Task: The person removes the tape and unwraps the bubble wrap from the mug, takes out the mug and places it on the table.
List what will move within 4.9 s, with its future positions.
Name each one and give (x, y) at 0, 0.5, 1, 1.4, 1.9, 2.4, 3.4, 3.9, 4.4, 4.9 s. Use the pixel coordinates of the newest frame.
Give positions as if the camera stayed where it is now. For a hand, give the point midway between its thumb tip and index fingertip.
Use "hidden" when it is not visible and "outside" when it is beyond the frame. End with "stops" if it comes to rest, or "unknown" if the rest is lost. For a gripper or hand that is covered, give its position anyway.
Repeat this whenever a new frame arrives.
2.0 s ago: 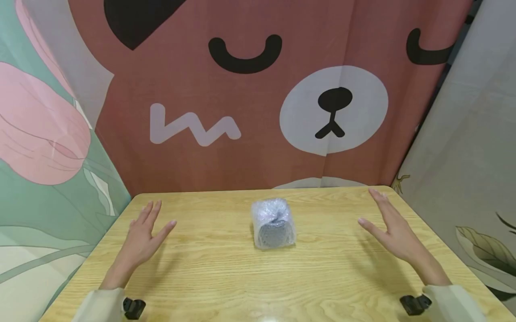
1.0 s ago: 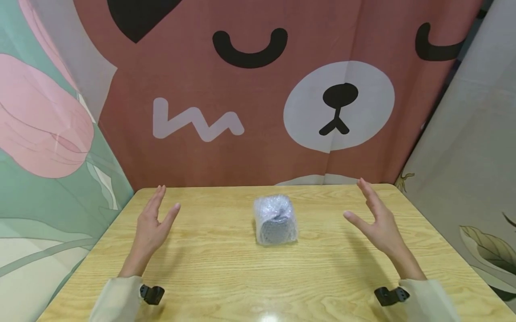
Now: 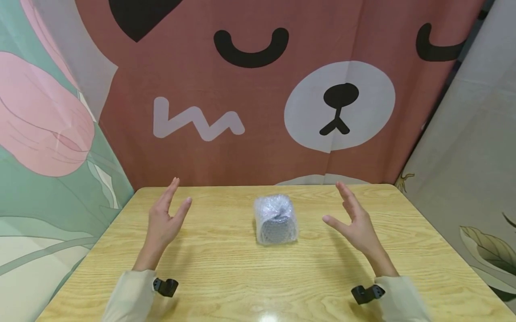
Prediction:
left hand: (186, 190) (197, 186) (208, 183) (221, 185) (235, 186) (248, 191) (272, 203) (280, 208) (282, 211) (285, 212)
right hand: (335, 201) (325, 202) (317, 207) (309, 210) (300, 214) (296, 218) (290, 217) stops

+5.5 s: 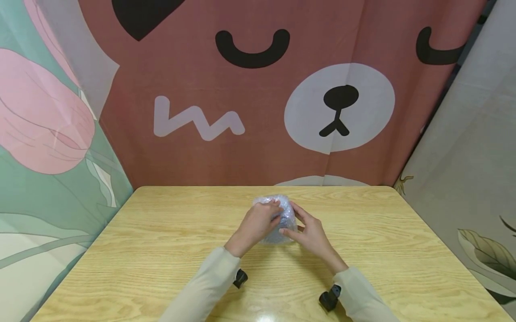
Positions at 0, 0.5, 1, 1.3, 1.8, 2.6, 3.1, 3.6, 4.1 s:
clear bubble wrap sheet: (281, 218) (282, 218) (283, 218) (283, 218) (283, 218) (283, 217) (283, 216) (275, 207) (269, 207)
left hand: (284, 215) (284, 216) (283, 217) (283, 216) (284, 215) (284, 213) (287, 215) (291, 216) (296, 219)

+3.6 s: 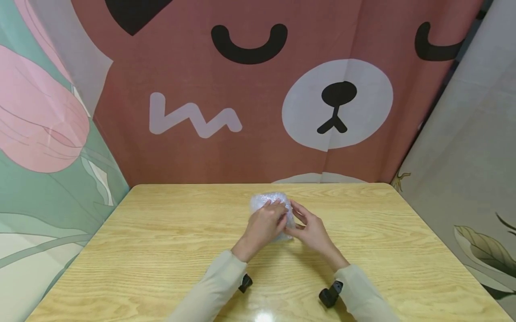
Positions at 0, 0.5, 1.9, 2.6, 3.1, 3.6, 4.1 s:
clear bubble wrap sheet: (272, 205) (267, 205) (265, 207) (265, 206) (265, 205) (274, 213) (279, 219)
left hand: (289, 214) (294, 217) (297, 218) (295, 215) (293, 210) (291, 206) (287, 201)

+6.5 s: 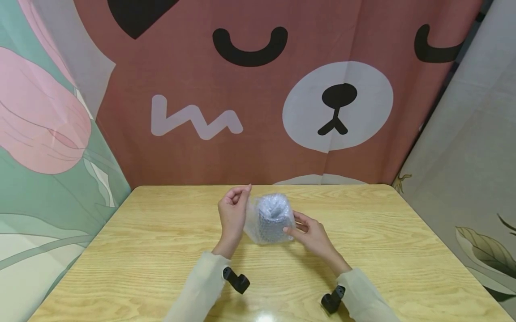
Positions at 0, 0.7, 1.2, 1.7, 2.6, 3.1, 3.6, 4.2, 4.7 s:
clear bubble wrap sheet: (269, 219) (267, 219) (265, 220) (263, 220) stops
left hand: (252, 189) (243, 192) (238, 200) (231, 203) (224, 212) (221, 216) (218, 219) (217, 219) (211, 209)

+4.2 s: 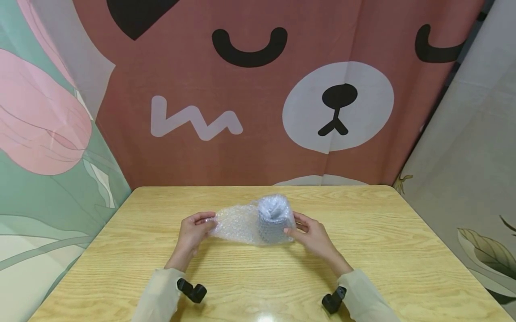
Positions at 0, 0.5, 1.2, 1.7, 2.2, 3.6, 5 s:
left hand: (217, 219) (211, 210) (244, 201) (260, 209) (266, 210) (263, 207) (259, 209)

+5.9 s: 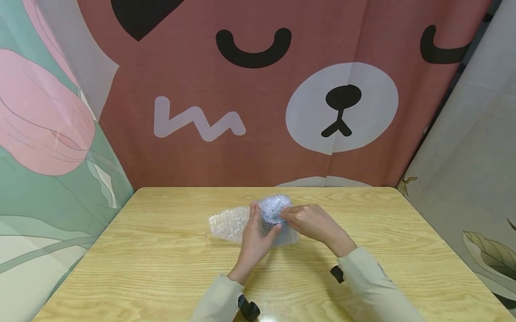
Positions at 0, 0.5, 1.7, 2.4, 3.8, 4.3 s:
right hand: (285, 220) (288, 221) (295, 207) (291, 212) (297, 203) (286, 207)

